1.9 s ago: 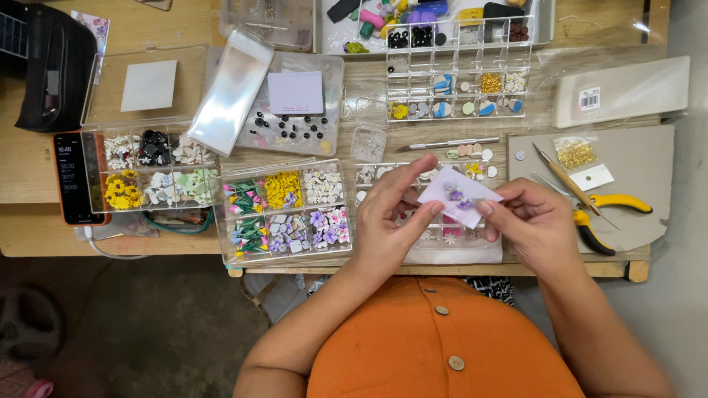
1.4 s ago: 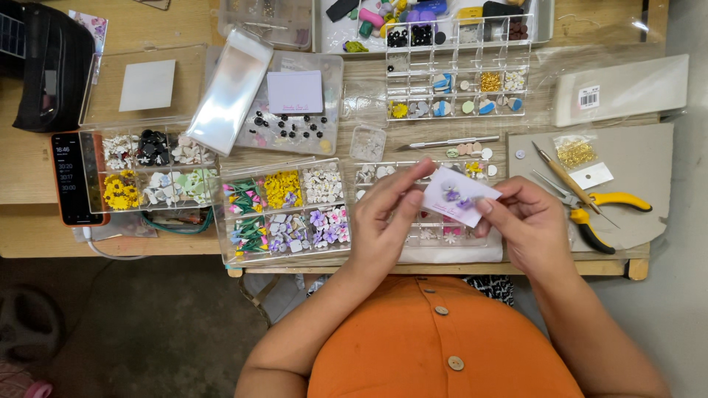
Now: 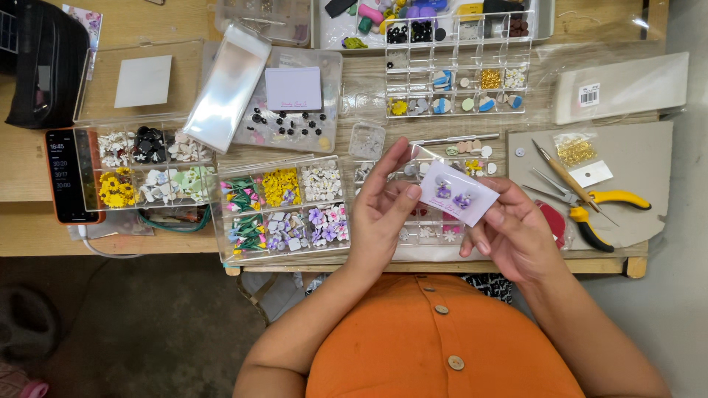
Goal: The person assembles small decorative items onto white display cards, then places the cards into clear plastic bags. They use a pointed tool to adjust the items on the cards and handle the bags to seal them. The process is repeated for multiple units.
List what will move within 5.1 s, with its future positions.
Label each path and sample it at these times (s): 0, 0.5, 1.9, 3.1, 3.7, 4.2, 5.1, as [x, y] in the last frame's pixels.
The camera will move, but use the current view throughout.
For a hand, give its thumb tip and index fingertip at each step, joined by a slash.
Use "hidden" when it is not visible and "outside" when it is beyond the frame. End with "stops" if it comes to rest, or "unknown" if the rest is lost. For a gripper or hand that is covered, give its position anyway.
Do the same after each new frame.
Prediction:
purple flower earring card in clear plastic bag: [457, 193] [457, 194] [452, 194] [440, 188] [451, 222] [453, 213] [445, 225]
left hand: [418, 190]/[398, 142] [437, 202]/[412, 147] [447, 213]/[433, 161] [456, 220]/[456, 182] [433, 241]/[459, 206] [414, 222]/[424, 261] [411, 197]/[433, 179]
right hand: [492, 216]/[478, 184] [487, 211]/[488, 197] [475, 207]/[482, 193] [465, 210]/[471, 197] [495, 212]/[486, 149] [491, 206]/[491, 194] [478, 220]/[473, 203]

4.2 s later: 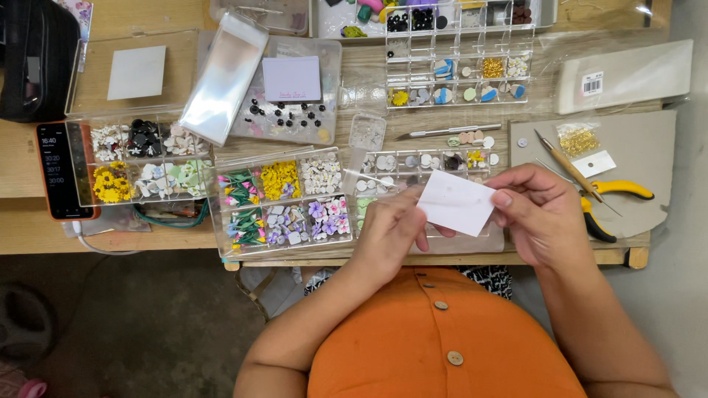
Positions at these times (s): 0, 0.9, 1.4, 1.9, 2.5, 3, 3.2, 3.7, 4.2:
purple flower earring card in clear plastic bag: [456, 203] [448, 215] [447, 235] [487, 262] [656, 356] [619, 360] [613, 326] [612, 322] [608, 322]
thin adhesive backing strip: hidden hidden hidden hidden hidden outside [706, 352] [652, 317] hidden
left hand: [417, 211]/[427, 252] [414, 187]/[435, 168] [437, 195]/[449, 170] [500, 217]/[509, 188] [639, 347]/[667, 350] [659, 330]/[691, 335] [650, 279]/[683, 289] [647, 283]/[668, 283] [635, 286]/[654, 286]
right hand: [494, 196]/[494, 184] [481, 210]/[475, 193] [474, 194]/[475, 191] [513, 211]/[525, 199] [690, 356]/[686, 363] outside outside [660, 322]/[678, 347] [654, 313]/[638, 336]

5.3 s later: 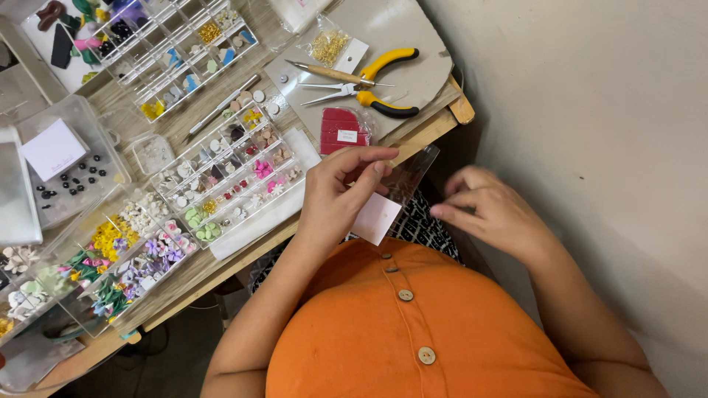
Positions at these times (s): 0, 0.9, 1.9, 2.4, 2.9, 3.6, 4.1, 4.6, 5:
purple flower earring card in clear plastic bag: [378, 216] [378, 219] [383, 225] [376, 239] [335, 254] [309, 216] [309, 217] [312, 217] [316, 217]
left hand: [382, 162]/[393, 151] [376, 169]/[387, 155] [372, 198]/[376, 183] [338, 221]/[353, 203] [313, 238]/[357, 218] [284, 222]/[307, 178] [294, 225]/[302, 179] [300, 224]/[307, 180] [302, 227]/[310, 182]
right hand: [434, 212]/[439, 212] [415, 205]/[412, 182] [399, 192]/[400, 182] [380, 196]/[381, 191] [322, 216]/[306, 204] [327, 211]/[334, 211] [330, 208]/[338, 205] [329, 206]/[338, 203] [334, 203]/[354, 199]

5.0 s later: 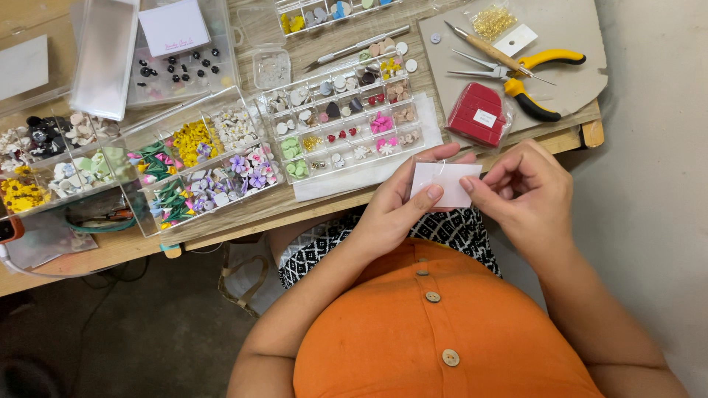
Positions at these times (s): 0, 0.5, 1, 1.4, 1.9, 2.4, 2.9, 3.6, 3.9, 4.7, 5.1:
purple flower earring card in clear plastic bag: [446, 185] [444, 183] [436, 179] [450, 160] [427, 191] [432, 167] [417, 186] [323, 198] [161, 271] [149, 378] [125, 372]
left hand: [443, 187]/[456, 146] [435, 183]/[451, 150] [424, 171]/[437, 140] [418, 188]/[425, 149] [407, 171]/[421, 156] [399, 167]/[408, 156] [385, 167]/[401, 161] [284, 187]/[302, 172] [143, 266]/[147, 244] [138, 384]/[146, 363] [98, 368]/[90, 361]
right hand: [464, 177]/[487, 179] [469, 165]/[500, 149] [461, 192]/[470, 167] [483, 169]/[485, 170] [457, 192]/[457, 170] [467, 171]/[469, 163] [456, 154]/[459, 155] [367, 154]/[372, 151] [204, 218]/[206, 207] [169, 337]/[168, 328] [154, 323]/[147, 309]

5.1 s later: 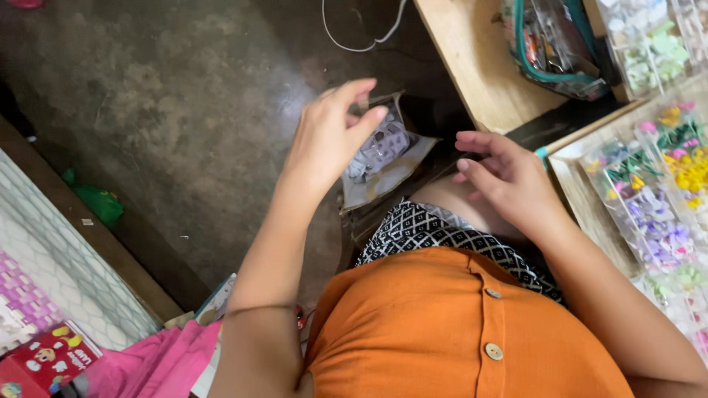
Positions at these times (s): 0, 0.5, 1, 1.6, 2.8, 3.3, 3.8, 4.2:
left hand: [383, 111]/[373, 82] [654, 173]/[671, 149] outside outside outside outside outside outside
right hand: [458, 166]/[456, 138] [652, 238]/[641, 207] outside outside outside outside outside outside

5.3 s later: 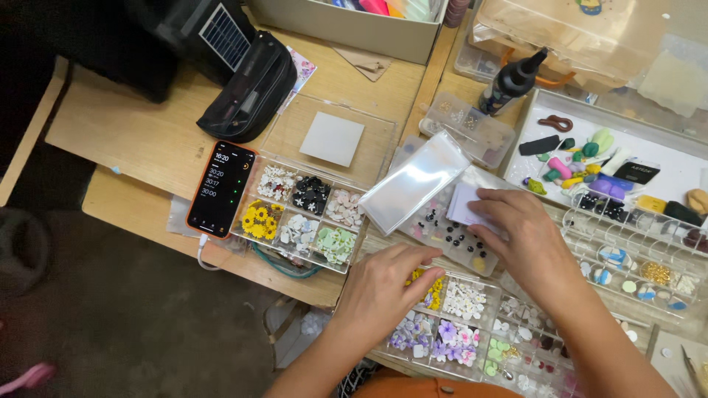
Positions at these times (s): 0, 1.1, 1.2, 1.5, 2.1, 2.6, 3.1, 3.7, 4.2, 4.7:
white display card with pink lettering: [469, 205] [469, 209] [469, 209] [469, 209] [469, 208] [470, 208] [482, 229] [523, 307] [568, 338] [590, 371]
left hand: [440, 271]/[436, 256] [436, 274]/[435, 259] [436, 274]/[435, 257] [436, 274]/[435, 257] [434, 273]/[434, 256] [436, 275]/[435, 256] [439, 274]/[438, 249] [506, 315]/[496, 314] [561, 353]/[552, 344] [598, 387]/[592, 367]
right hand: [471, 230]/[470, 206] [464, 233]/[466, 195] [464, 231]/[466, 195] [465, 231]/[465, 192] [465, 230]/[466, 191] [464, 228]/[467, 187] [473, 254]/[478, 204] [506, 340]/[530, 295] [551, 356]/[586, 320] [585, 396]/[600, 337]

